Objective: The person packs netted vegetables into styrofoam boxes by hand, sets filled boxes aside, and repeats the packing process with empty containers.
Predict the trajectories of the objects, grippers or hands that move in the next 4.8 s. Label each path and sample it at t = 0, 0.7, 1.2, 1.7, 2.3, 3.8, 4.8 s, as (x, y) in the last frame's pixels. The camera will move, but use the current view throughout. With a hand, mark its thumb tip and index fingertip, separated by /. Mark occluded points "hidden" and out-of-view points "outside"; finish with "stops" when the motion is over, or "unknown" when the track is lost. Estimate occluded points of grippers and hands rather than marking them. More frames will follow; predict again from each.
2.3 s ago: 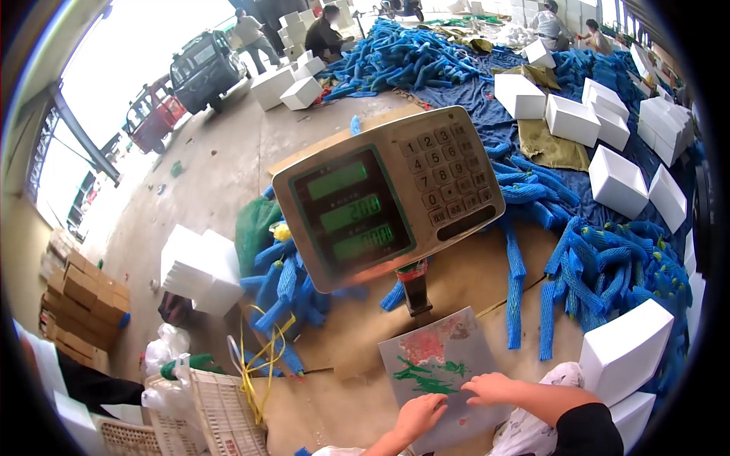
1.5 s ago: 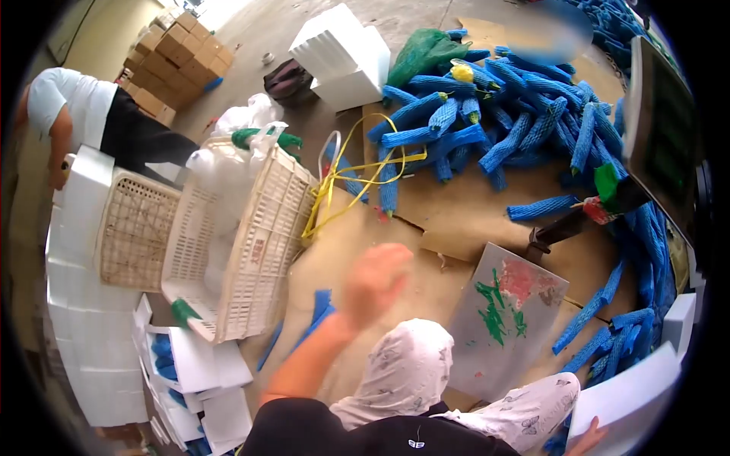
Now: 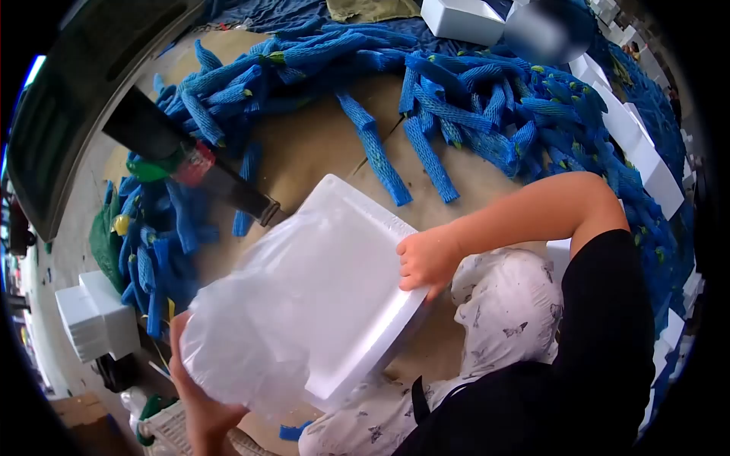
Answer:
white styrofoam box: (336, 291) (346, 273) (337, 285) stops
thin translucent plastic bag: (249, 336) (395, 285) (387, 299) (377, 288) stops
gourd in blue foam net: (386, 169) (384, 161) (405, 161) (327, 298) (327, 281) hidden hidden
gourd in blue foam net: (431, 160) (431, 160) (425, 146) (315, 259) (329, 236) stops
gourd in blue foam net: hidden hidden hidden hidden hidden (245, 293) (323, 269)
left hand: (256, 373)/(211, 323) (394, 271)/(378, 262) (375, 310)/(351, 280) (376, 321)/(358, 284) (334, 298)/(337, 287) (351, 317)/(343, 302) (307, 301)/(288, 275)
right hand: (429, 301)/(417, 281) (383, 174)/(390, 139) (423, 185)/(418, 150) (350, 277)/(319, 287) (407, 243)/(403, 234) (322, 300)/(268, 265) (348, 258)/(323, 250)

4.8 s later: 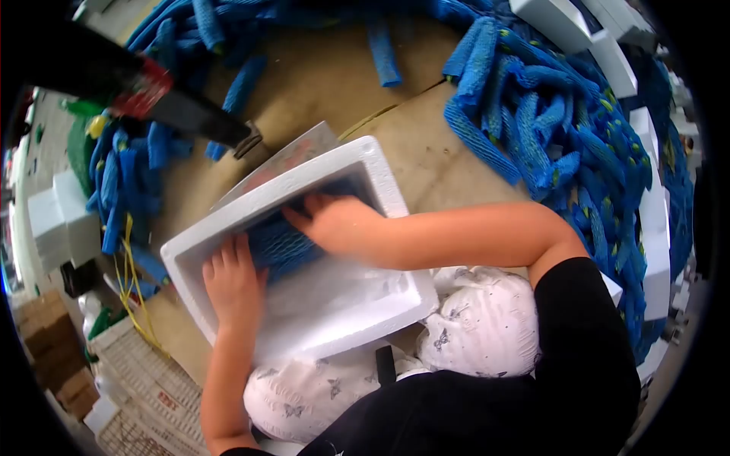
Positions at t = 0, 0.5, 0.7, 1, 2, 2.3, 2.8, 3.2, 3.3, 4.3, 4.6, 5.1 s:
gourd in blue foam net: (479, 141) (468, 122) (464, 72) (399, 63) (323, 341) (302, 299) (307, 251) (304, 263) (301, 265) (323, 265) (318, 265) hidden
gourd in blue foam net: (462, 51) (462, 51) (478, 44) (415, 49) (296, 281) (297, 252) (316, 233) (316, 233) (316, 233) (316, 233) (316, 233) hidden
gourd in blue foam net: (383, 51) (383, 51) (383, 51) (383, 51) (383, 51) (383, 51) (383, 51) (386, 109) (398, 128) (440, 128) stops
gourd in blue foam net: hidden hidden hidden hidden hidden hidden (467, 45) (467, 45) (467, 45) (446, 82) (294, 319) (327, 281)
left hand: (260, 269)/(243, 236) (264, 251)/(253, 227) (264, 254)/(251, 230) (264, 254)/(252, 228) (241, 249)/(254, 224) (285, 305)/(273, 245) (314, 279)/(340, 264) (312, 286)/(332, 276) (313, 287)/(332, 278) (297, 295)/(321, 255) (291, 291)/(320, 251) (348, 311)/(367, 279)
right hand: (317, 241)/(291, 222) (466, 150)/(480, 126) (458, 66)/(480, 64) (419, 100)/(424, 79) (397, 314)/(352, 297) (328, 288)/(302, 274) (388, 71)/(390, 35) (408, 135)/(410, 109) (417, 153)/(420, 129) (477, 141)/(475, 89) (349, 320)/(313, 295) (465, 103)/(473, 78)

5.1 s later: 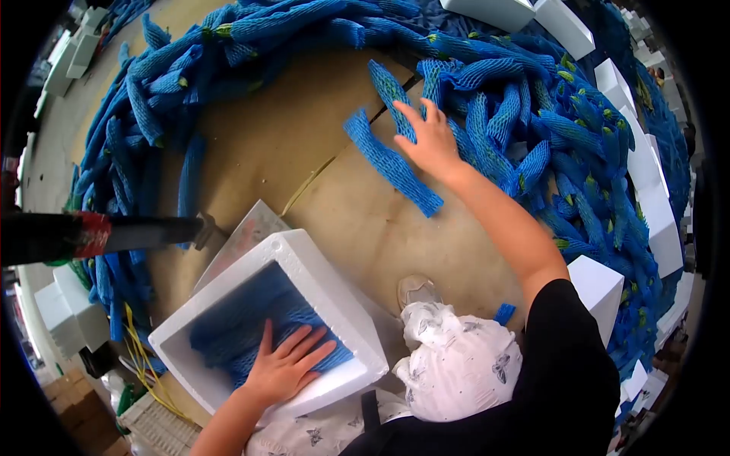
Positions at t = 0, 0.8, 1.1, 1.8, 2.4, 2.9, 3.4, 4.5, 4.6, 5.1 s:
gourd in blue foam net: (391, 163) (391, 163) (391, 163) (391, 163) (391, 163) (391, 163) (391, 163) (256, 396) (294, 379) (294, 379)
gourd in blue foam net: (291, 356) (301, 368) (301, 368) (301, 368) (301, 368) (301, 368) hidden hidden hidden hidden
gourd in blue foam net: (394, 100) (258, 232) (246, 366) (227, 331) (255, 313) (239, 306) stops
gourd in blue foam net: (431, 91) (277, 168) (150, 359) (275, 353) (277, 343) (281, 332) (276, 320) (253, 339) stops
gourd in blue foam net: hidden hidden hidden (478, 158) (449, 165) (425, 201) stops
gourd in blue foam net: hidden hidden hidden (494, 148) (494, 148) (453, 182) (283, 378) (281, 364) stops
left hand: (318, 376)/(329, 346) (258, 352)/(259, 340) (227, 402)/(194, 382) (270, 362)/(241, 346) (253, 355)/(251, 327) (258, 357)/(257, 319) (243, 357)/(258, 321) (126, 397)/(110, 375) (134, 415)/(117, 400) (199, 448)/(183, 449)
right hand: (395, 141)/(397, 111) (348, 271)/(314, 223) (236, 381)/(144, 340) (283, 310)/(246, 296) (459, 196)/(469, 171) (458, 203)/(469, 172) (283, 390)/(249, 391) (289, 400)/(252, 401) (283, 432)/(242, 434) outside/(293, 445)

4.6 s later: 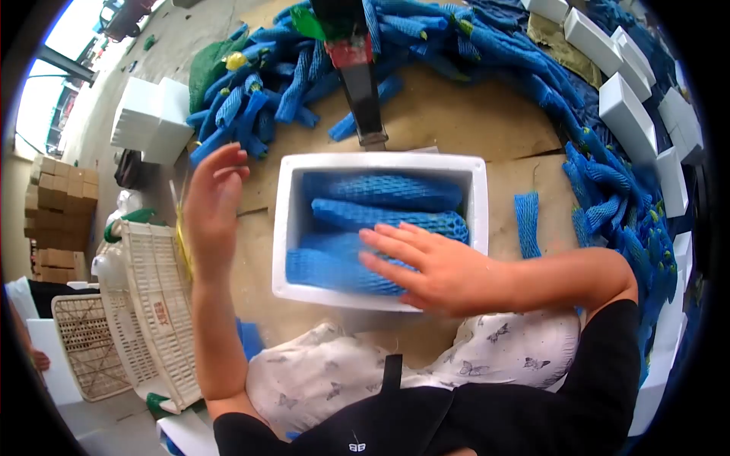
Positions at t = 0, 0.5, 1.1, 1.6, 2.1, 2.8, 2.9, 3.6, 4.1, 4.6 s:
gourd in blue foam net: (342, 271) (342, 271) (342, 271) (367, 277) (559, 222) stops
gourd in blue foam net: hidden hidden hidden hidden hidden (603, 223) (561, 175) (359, 276) (391, 276) (362, 271)
left hand: (239, 181)/(241, 153) (314, 251)/(322, 228) (365, 289)/(377, 262) (361, 300)/(356, 266) unknown
right hand: (403, 293)/(367, 271) (427, 309)/(434, 295) (445, 299)/(448, 291) (378, 294)/(357, 261) unknown

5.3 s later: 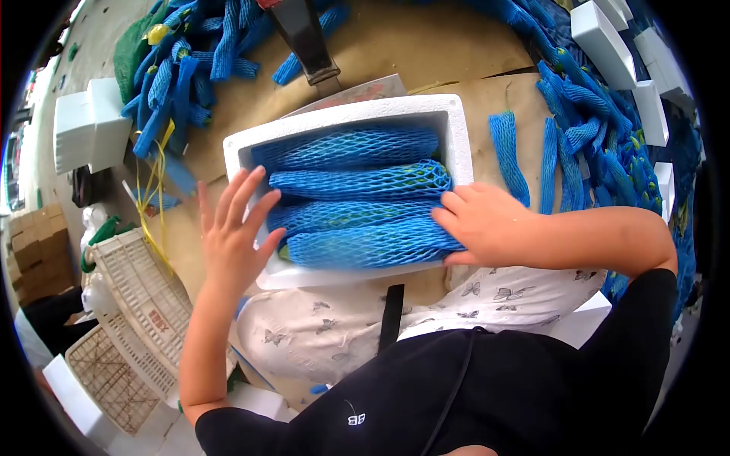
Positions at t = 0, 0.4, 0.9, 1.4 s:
left hand: (269, 226)/(265, 186) (261, 205)/(225, 161) (314, 201)/(306, 171) (321, 206)/(296, 176)
right hand: (442, 259)/(430, 218) (446, 249)/(448, 230) (432, 196)/(424, 169) (402, 175)/(413, 139)

